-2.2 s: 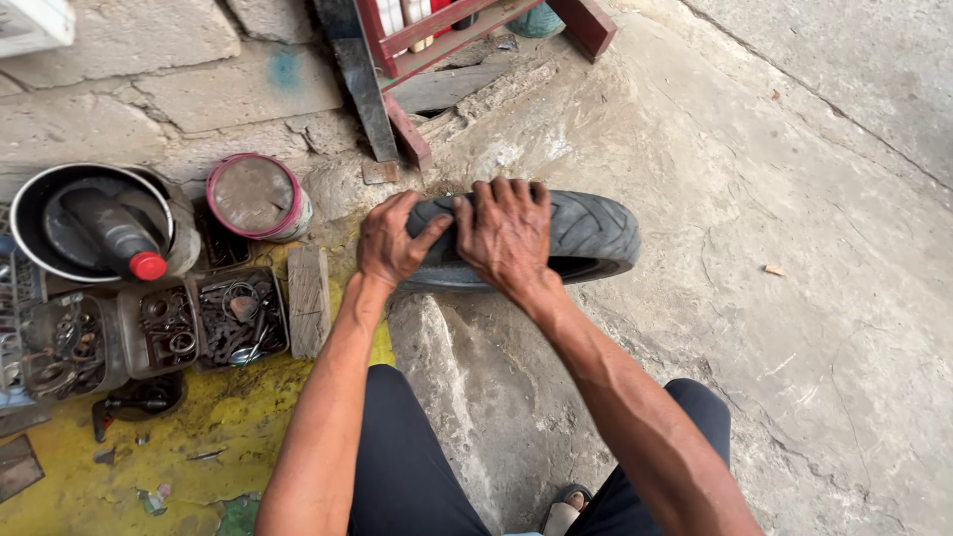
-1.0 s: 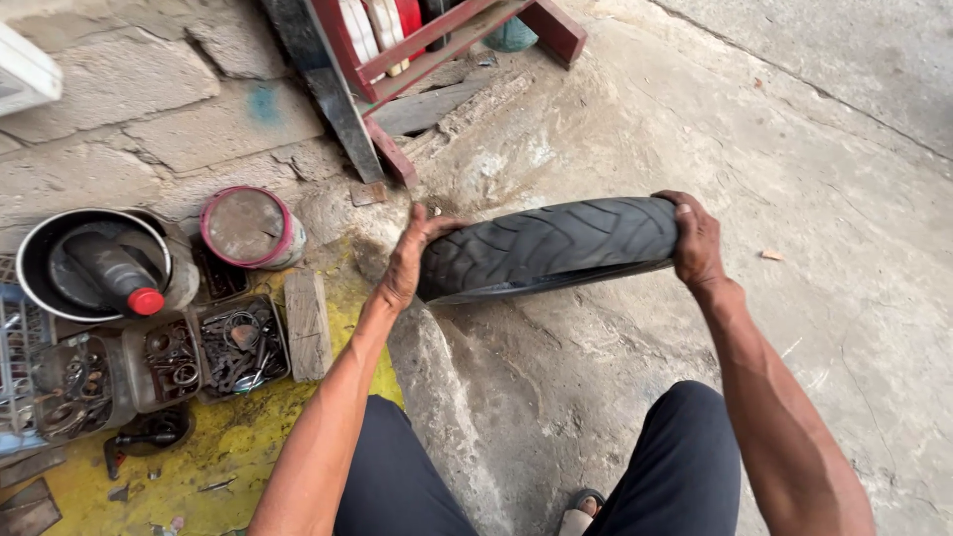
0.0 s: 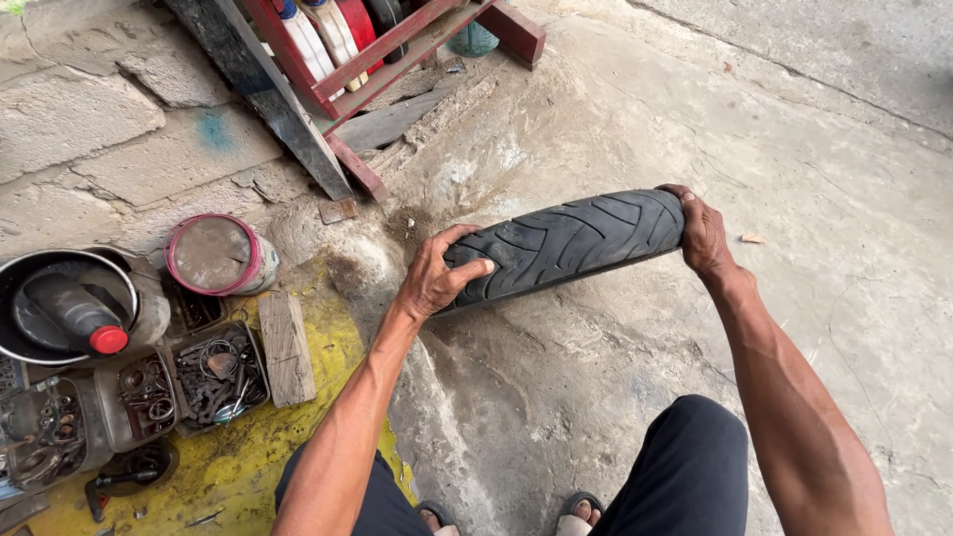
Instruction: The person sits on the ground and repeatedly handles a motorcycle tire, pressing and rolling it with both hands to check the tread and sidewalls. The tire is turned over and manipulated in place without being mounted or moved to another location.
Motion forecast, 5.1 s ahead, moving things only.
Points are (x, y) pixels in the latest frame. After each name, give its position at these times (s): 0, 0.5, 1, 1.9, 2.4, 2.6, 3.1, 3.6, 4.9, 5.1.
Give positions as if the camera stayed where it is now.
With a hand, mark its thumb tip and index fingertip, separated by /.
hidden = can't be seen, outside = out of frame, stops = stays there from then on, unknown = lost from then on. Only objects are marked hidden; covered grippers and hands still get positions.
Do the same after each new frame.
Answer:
black motorcycle tire: (560, 247) (471, 242) (382, 262) (518, 289) (524, 277) (518, 265) (466, 283) (406, 292) (355, 275) (373, 275)
left hand: (486, 270)/(481, 236) (361, 264)/(352, 214) (301, 302)/(272, 228) (440, 348)/(422, 264) (495, 237)/(492, 249) (463, 228)/(469, 246) (347, 254)/(366, 265) (275, 267)/(299, 281) (309, 232)/(312, 240) (315, 224)/(328, 237)
right hand: (689, 192)/(658, 192) (527, 164)/(528, 160) (465, 302)/(475, 202) (594, 319)/(596, 237) (583, 274)/(581, 229) (572, 250)/(562, 216) (556, 247)/(548, 222) (517, 243)/(512, 243) (453, 311)/(467, 225) (484, 310)/(485, 232)

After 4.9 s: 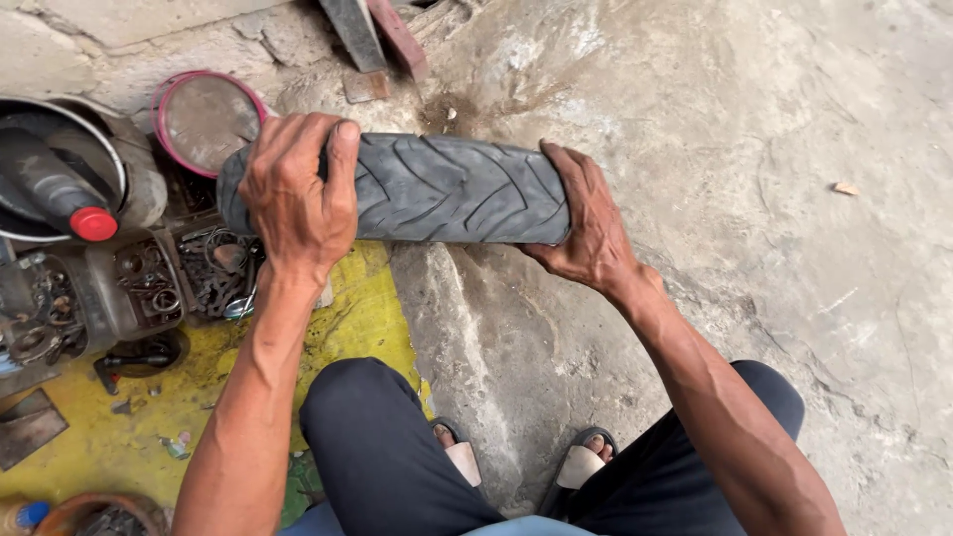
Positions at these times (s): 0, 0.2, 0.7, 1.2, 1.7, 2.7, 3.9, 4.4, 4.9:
black motorcycle tire: (399, 188) (422, 191) (605, 198) (621, 171) (602, 182) (556, 196) (527, 209) (579, 190) (746, 239)
left hand: (347, 125)/(346, 133) (359, 117)/(369, 133) (620, 126)/(589, 139) (599, 94)/(578, 135) (542, 108)/(526, 148) (428, 129)/(436, 154) (418, 176)/(417, 174) (365, 160)/(378, 162) (566, 214)/(570, 180)
right hand: (508, 242)/(546, 137) (545, 246)/(567, 150) (676, 250)/(700, 143) (665, 214)/(687, 120) (631, 231)/(638, 126) (543, 235)/(529, 140) (483, 241)/(442, 162) (621, 231)/(624, 135) (851, 259)/(936, 193)

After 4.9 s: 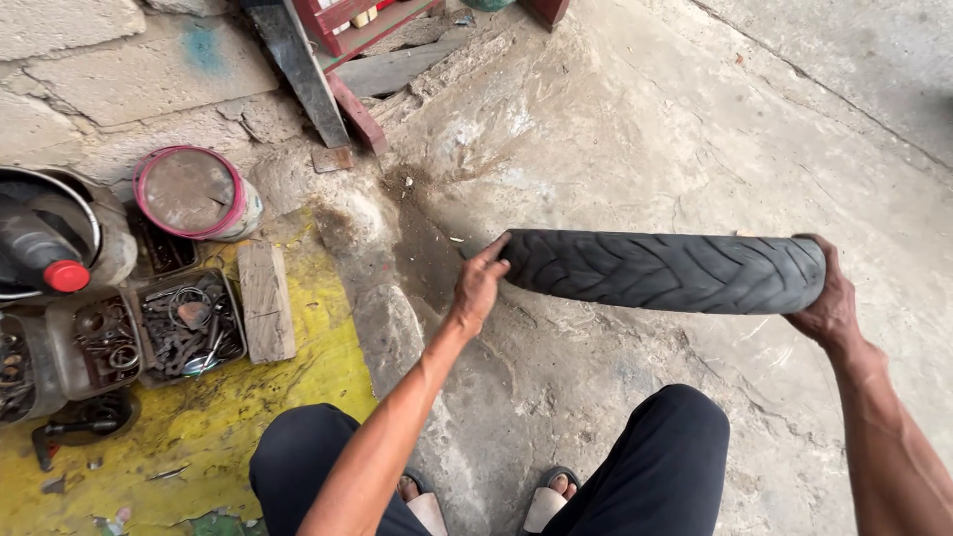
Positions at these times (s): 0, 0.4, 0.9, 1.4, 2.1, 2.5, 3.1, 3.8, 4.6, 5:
black motorcycle tire: (661, 271) (679, 267) (613, 202) (547, 205) (496, 204) (502, 182) (483, 211) (489, 202) (480, 161) (440, 207)
left hand: (509, 257)/(512, 230) (554, 262)/(540, 232) (480, 234)/(455, 211) (428, 257)/(403, 149) (426, 155)/(407, 202) (447, 149)/(434, 181) (438, 156)/(429, 194) (440, 149)/(429, 186) (443, 124)/(432, 157) (343, 158)/(334, 202)
right hand: (748, 284)/(797, 227) (744, 284)/(768, 256) (682, 242)/(728, 173) (497, 252)/(496, 156) (413, 300)/(421, 272) (379, 253)/(385, 217) (384, 256)/(392, 221) (389, 233)/(400, 197) (523, 262)/(572, 241) (667, 219)/(677, 189)

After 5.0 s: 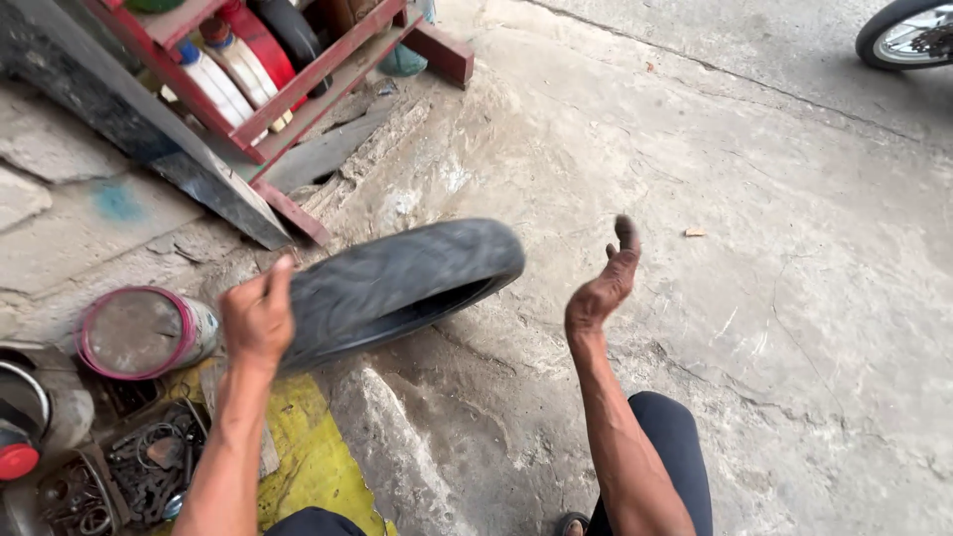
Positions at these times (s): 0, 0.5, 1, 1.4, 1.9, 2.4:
black motorcycle tire: (384, 295) (333, 309) (251, 337) (241, 305) (243, 295) (229, 277)
left hand: (281, 267)/(283, 309) (211, 277)/(226, 305) (232, 356)/(105, 318) (193, 306)/(52, 285) (191, 344)/(71, 328) (406, 363)/(382, 325)
right hand: (603, 254)/(606, 223) (411, 279)/(424, 207) (236, 278)/(229, 191) (398, 281)/(398, 229) (454, 298)/(456, 266) (342, 423)/(331, 360)

